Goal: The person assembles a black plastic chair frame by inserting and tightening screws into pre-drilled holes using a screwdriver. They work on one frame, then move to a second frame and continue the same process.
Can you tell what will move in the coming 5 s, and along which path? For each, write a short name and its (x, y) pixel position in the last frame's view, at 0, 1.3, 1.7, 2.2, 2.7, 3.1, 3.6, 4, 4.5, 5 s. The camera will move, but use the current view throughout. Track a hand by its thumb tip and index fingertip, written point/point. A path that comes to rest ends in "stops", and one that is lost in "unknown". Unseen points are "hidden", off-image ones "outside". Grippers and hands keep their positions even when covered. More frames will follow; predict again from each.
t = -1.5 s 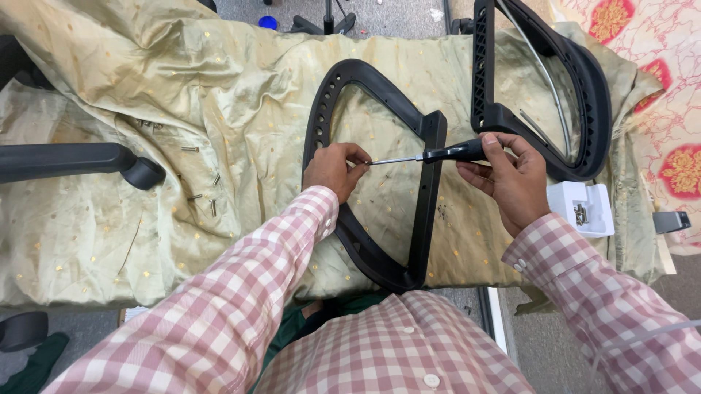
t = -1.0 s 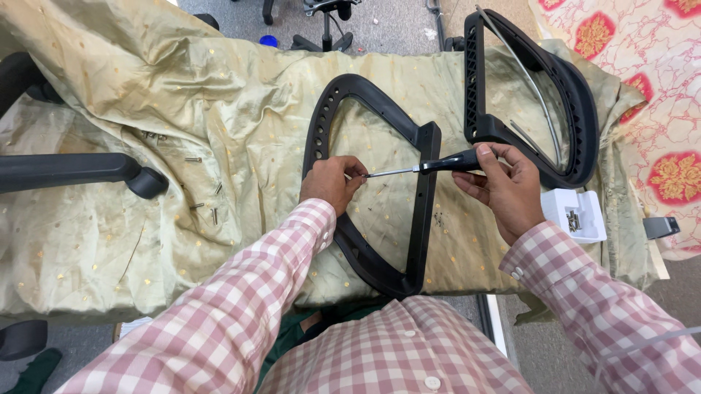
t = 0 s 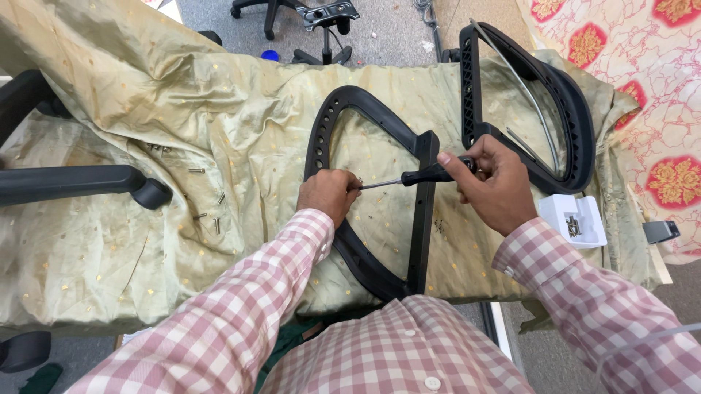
black-handled screwdriver: (418, 176) (392, 137) (399, 137) (397, 135) (389, 139) (384, 134) (364, 128) (360, 123) (356, 119) (353, 117)
black plastic chair frame with holes: (342, 238) (326, 204) (327, 203) (324, 196) stops
small metal screw: (359, 188) (339, 137) (343, 135) (341, 132) (335, 137) (331, 133) (317, 134) stops
left hand: (359, 193)/(357, 188) (336, 173)/(308, 158) (339, 169)/(303, 159) (329, 155)/(327, 154) (324, 158)/(324, 160) stops
right hand: (443, 156)/(462, 169) (406, 132)/(407, 136) (416, 132)/(415, 139) (416, 129)/(411, 135) (406, 134)/(403, 139) (399, 129)/(396, 132) (371, 124)/(376, 125) (366, 119)/(373, 121) (368, 126)/(378, 100) (364, 101)/(381, 91)

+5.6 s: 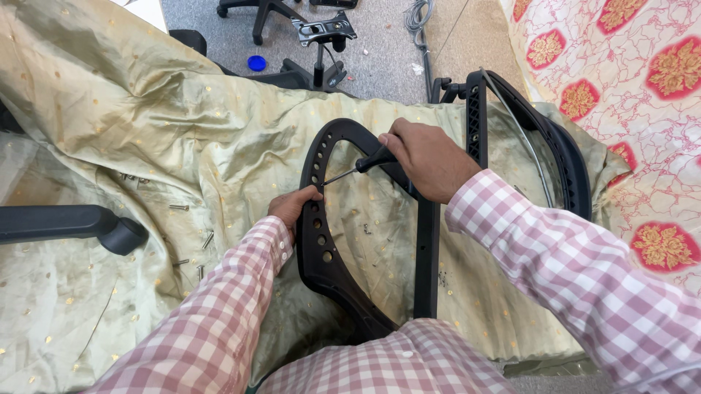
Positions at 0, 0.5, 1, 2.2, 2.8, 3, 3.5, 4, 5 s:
right hand: (379, 135)/(394, 142) (383, 168)/(395, 153) (383, 180)/(390, 159) (373, 177)/(377, 163) (370, 173)/(374, 159) (364, 175)/(385, 157) (370, 177)/(371, 156) (364, 186)/(389, 169) (368, 179)/(367, 154)

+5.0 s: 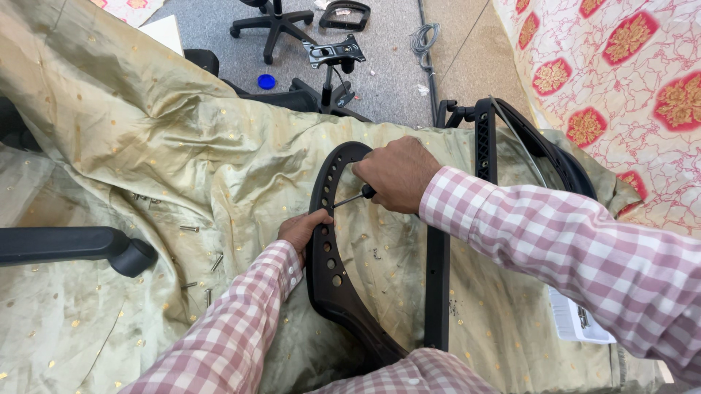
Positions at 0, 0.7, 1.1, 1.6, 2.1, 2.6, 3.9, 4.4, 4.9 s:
black-handled screwdriver: (369, 192) (369, 192) (364, 195) (367, 193) (364, 191) (413, 216) (433, 276) (442, 281) (431, 274)
black plastic chair frame with holes: (325, 264) (324, 263) (324, 263) (325, 264) (323, 265) (325, 263) (353, 307) (340, 301) (340, 301)
small metal screw: hidden hidden hidden hidden hidden hidden (377, 256) (372, 252) (365, 239)
left hand: (329, 218)/(327, 221) (329, 218)/(328, 221) (328, 218)/(327, 220) (330, 211)/(330, 220) (330, 214)/(329, 221) (332, 209)/(330, 219) (356, 256)/(356, 230) (372, 249)/(368, 241) (360, 231)/(370, 231)
right hand: (377, 202)/(377, 178) (376, 201)/(379, 178) (362, 199)/(395, 184) (375, 207)/(384, 183) (365, 204)/(387, 185) (415, 225)/(421, 231) (436, 290)/(441, 276) (446, 294)/(449, 281) (441, 290)/(438, 271)

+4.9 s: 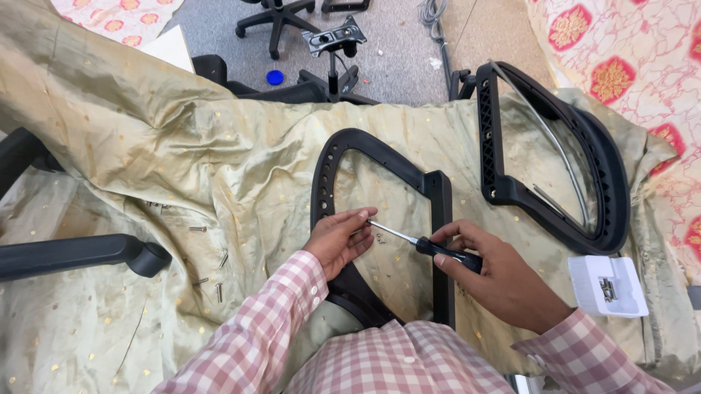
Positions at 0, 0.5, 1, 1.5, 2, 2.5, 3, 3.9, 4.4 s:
black-handled screwdriver: (428, 246) (423, 250) (425, 252) (428, 255) (426, 252) (428, 252) (426, 250) (423, 252) (427, 228)
black plastic chair frame with holes: (337, 280) (337, 280) (337, 280) (337, 280) (337, 280) (337, 280) (337, 280) (337, 280) (328, 257)
small metal screw: (369, 221) (363, 223) (361, 221) (361, 228) (360, 220) (364, 220) (364, 220) (369, 222) (370, 195)
left hand: (364, 214)/(375, 213) (359, 220)/(367, 215) (351, 219)/(361, 212) (355, 226)/(368, 223) (352, 218)/(363, 214) (360, 219)/(369, 214) (361, 214)/(365, 209) (368, 222)/(361, 219) (333, 174)/(330, 189)
right hand: (438, 260)/(436, 242) (431, 264)/(432, 246) (438, 269)/(434, 247) (442, 276)/(434, 252) (437, 267)/(434, 250) (429, 270)/(434, 249) (438, 244)/(434, 262) (425, 266)/(434, 254) (433, 247)/(435, 228)

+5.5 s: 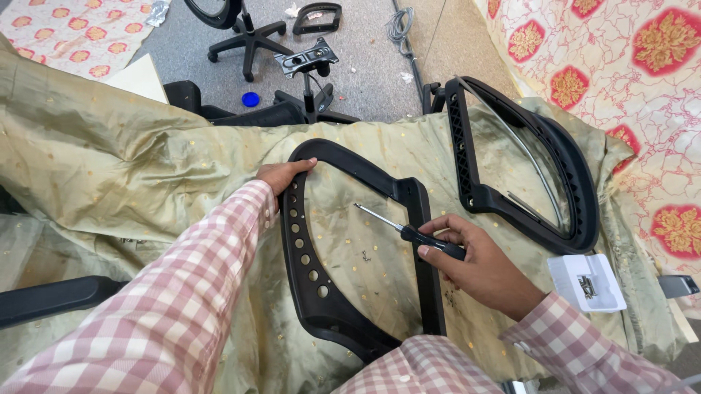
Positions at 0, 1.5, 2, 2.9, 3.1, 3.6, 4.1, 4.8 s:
black-handled screwdriver: (413, 234) (364, 167) (356, 168) (349, 172) (347, 170) (334, 166) (330, 167) (323, 165)
black plastic chair frame with holes: (299, 251) (296, 257) (295, 259) (296, 263) stops
small metal screw: (357, 205) (302, 165) (294, 167) (291, 173) (289, 174) (283, 176) stops
left hand: (313, 161)/(307, 173) (292, 150)/(296, 161) (283, 146)/(294, 165) (282, 153)/(294, 173) (286, 154)/(295, 171) (301, 174)/(295, 172) stops
right hand: (422, 252)/(420, 235) (379, 182)/(378, 157) (367, 182)/(366, 158) (362, 186)/(358, 164) (356, 184)/(354, 161) (349, 182)/(364, 147) (334, 160)/(349, 150) (327, 161)/(353, 141)

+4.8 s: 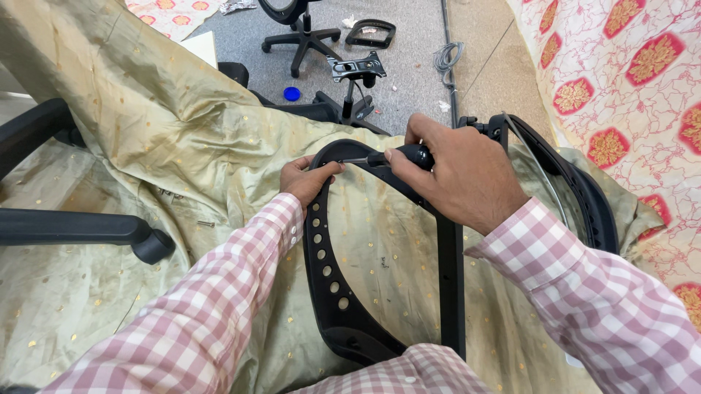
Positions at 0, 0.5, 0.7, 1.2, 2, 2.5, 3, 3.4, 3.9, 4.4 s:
black-handled screwdriver: (382, 159) (378, 160) (374, 159) (377, 148) stops
right hand: (390, 155)/(414, 143) (398, 140)/(386, 145) (414, 148)/(386, 133) (412, 111)/(385, 132) (417, 130)/(400, 120) (408, 138)/(391, 120) (424, 131)/(404, 122) (431, 136)/(405, 124) (425, 134)/(400, 123) (414, 144)/(408, 129)

